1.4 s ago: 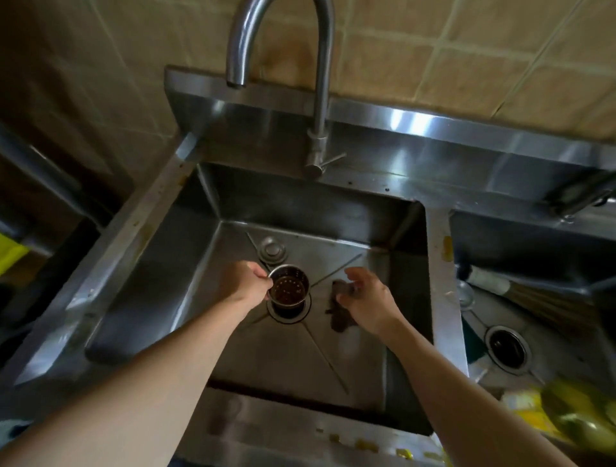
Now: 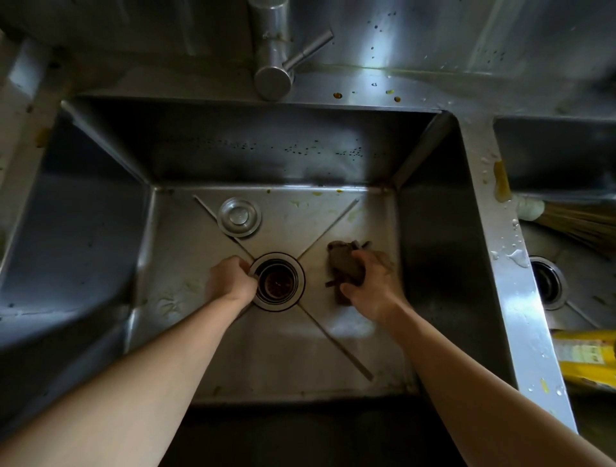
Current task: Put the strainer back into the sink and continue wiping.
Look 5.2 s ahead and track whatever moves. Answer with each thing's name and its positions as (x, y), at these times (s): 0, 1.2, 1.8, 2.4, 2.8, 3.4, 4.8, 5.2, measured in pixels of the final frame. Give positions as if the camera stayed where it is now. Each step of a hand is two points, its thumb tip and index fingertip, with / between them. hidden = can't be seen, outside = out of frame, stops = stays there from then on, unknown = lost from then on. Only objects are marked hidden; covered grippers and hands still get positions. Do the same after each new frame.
gray-brown cleaning rag: (346, 269) (371, 268) outside outside outside outside outside outside
left hand: (251, 274)/(249, 267) (279, 263)/(283, 242) (454, 262)/(464, 244) outside outside (605, 274)/outside (548, 292)/(516, 266) (506, 287)/(478, 254)
right hand: (342, 284)/(350, 248) (377, 274)/(377, 241) outside outside outside outside outside/(610, 234) (577, 263)/(565, 230)

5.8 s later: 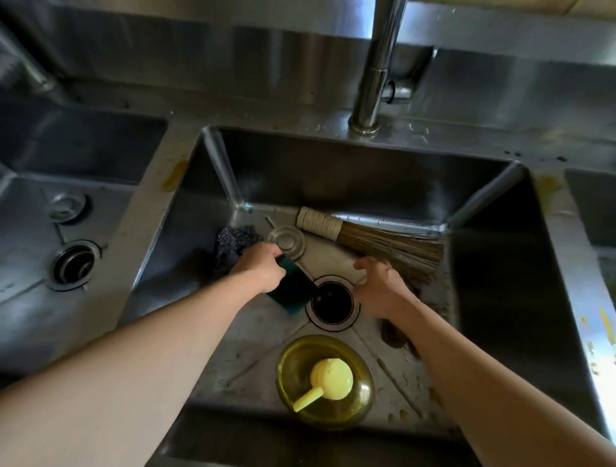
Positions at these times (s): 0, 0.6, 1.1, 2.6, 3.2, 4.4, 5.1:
green scouring sponge: (291, 284) (341, 225) (340, 229) (368, 221) (358, 225) (365, 227) (357, 228)
left hand: (281, 266)/(280, 250) (325, 199)/(315, 192) (338, 213)/(326, 218) (343, 222)/(345, 212) (341, 227)/(341, 213) (340, 230)/(355, 216) (341, 232)/(342, 221)
right hand: (358, 287)/(354, 261) (375, 236)/(363, 219) (384, 234)/(367, 214) (372, 223)/(370, 209) (366, 224)/(365, 210) (374, 233)/(370, 218) (375, 221)/(374, 213)

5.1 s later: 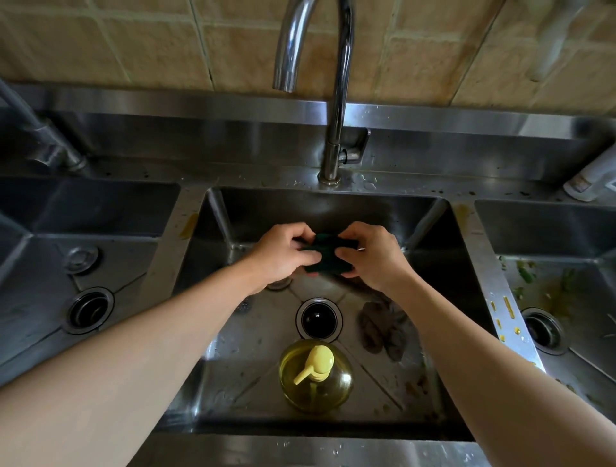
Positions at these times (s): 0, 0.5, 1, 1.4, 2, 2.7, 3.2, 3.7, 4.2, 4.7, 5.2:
green scouring sponge: (327, 254) (330, 248) (331, 251) (331, 252) (332, 251) (294, 281) (242, 290) (234, 308) (231, 320) (241, 293) (256, 306)
steel wool scrubber: (243, 304) (243, 304) (243, 304) (243, 304) (243, 304) (243, 304) (243, 304) (222, 283) (230, 283) (259, 239) (296, 266)
left hand: (316, 258)/(315, 250) (316, 250)/(319, 242) (317, 251)/(316, 245) (319, 256)/(311, 251) (321, 258)/(318, 250) (287, 291)/(284, 280) (232, 287)/(229, 276) (222, 306)/(217, 307) (218, 319)/(216, 320) (238, 300)/(232, 293) (254, 314)/(246, 302)
right hand: (338, 248)/(336, 243) (340, 245)/(335, 241) (339, 245)/(335, 236) (340, 254)/(338, 243) (342, 254)/(339, 247) (339, 299)/(325, 278) (287, 287)/(279, 266) (240, 307)/(223, 277) (252, 277)/(242, 278) (312, 236)/(302, 228) (333, 269)/(324, 264)

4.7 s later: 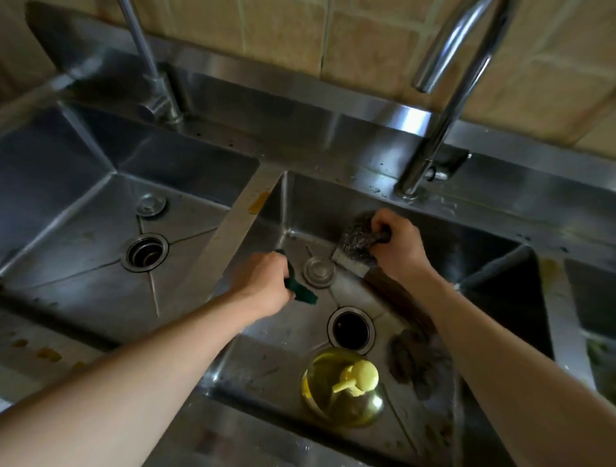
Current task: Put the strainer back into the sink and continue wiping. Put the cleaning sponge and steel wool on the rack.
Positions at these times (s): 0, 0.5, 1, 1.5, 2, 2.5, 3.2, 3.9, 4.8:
green scouring sponge: (296, 283) (307, 300) (303, 300) (271, 291) (208, 257) outside hidden hidden outside
steel wool scrubber: (360, 239) (379, 271) (372, 306) (350, 303) (307, 253) (105, 198) outside outside outside
left hand: (292, 289)/(289, 280) (303, 307)/(298, 293) (302, 305)/(299, 290) (274, 301)/(269, 285) (224, 268)/(208, 254) outside outside unknown
right hand: (382, 248)/(378, 237) (392, 288)/(386, 280) (395, 303)/(385, 295) (384, 307)/(375, 295) (357, 256)/(338, 238) (192, 196)/(160, 183) outside outside outside

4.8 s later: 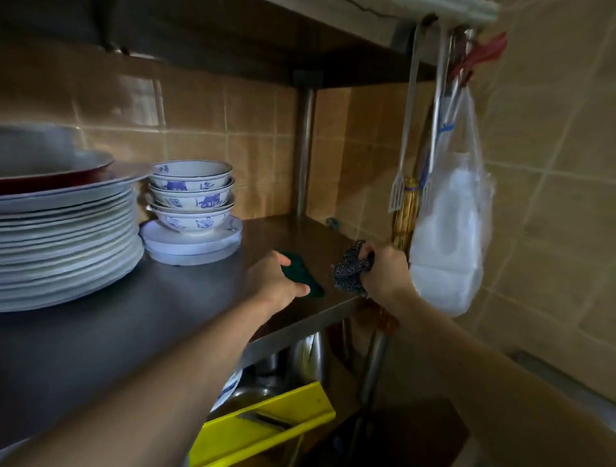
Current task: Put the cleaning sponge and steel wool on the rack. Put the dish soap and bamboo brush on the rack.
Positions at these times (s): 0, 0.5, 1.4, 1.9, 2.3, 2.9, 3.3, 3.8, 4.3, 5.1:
green scouring sponge: (301, 274) (319, 263) (316, 276) (316, 276) (316, 276) (316, 276) hidden hidden hidden hidden
steel wool scrubber: (352, 269) (344, 250) (313, 258) (313, 251) (313, 251) (313, 251) hidden hidden hidden hidden
left hand: (307, 289)/(289, 264) (329, 273)/(309, 257) (303, 268)/(290, 248) (306, 271)/(295, 246) (355, 305)/(345, 274) outside unknown
right hand: (370, 271)/(361, 257) (358, 255)/(357, 241) (322, 258)/(324, 240) (333, 270)/(341, 239) (384, 311)/(394, 278) outside unknown

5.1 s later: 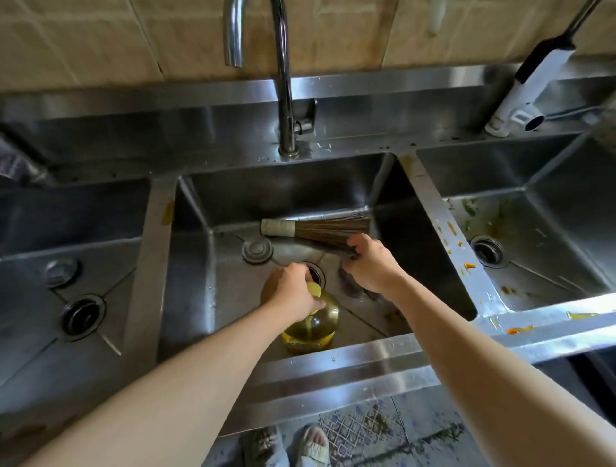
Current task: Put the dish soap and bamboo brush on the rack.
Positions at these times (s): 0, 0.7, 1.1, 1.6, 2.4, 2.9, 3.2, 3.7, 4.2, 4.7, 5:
yellow dish soap pump bottle: (310, 321) (232, 245) (221, 215) (224, 211) (236, 215) (217, 221) (156, 265) (54, 342) (135, 291) (181, 295) (181, 299)
bamboo pot brush: (316, 230) (316, 230) (316, 230) (316, 230) (316, 223) (297, 195) (293, 175) (281, 178) (298, 189) (317, 222) (312, 221)
left hand: (325, 302)/(310, 279) (270, 228)/(259, 214) (244, 207)/(232, 194) (237, 207)/(226, 195) (246, 215)/(236, 201) (231, 199)/(219, 184) (217, 201)/(201, 186) (201, 208)/(181, 190) (211, 208)/(192, 191) (214, 222)/(197, 207) (214, 221)/(197, 205)
right hand: (347, 260)/(348, 236) (316, 229)/(319, 206) (291, 226)/(295, 210) (289, 235)/(288, 218) (294, 230)/(289, 211) (283, 197)/(286, 165) (280, 173)/(290, 132) (267, 171)/(287, 121) (283, 187)/(296, 141) (305, 218)/(319, 185) (297, 215)/(314, 179)

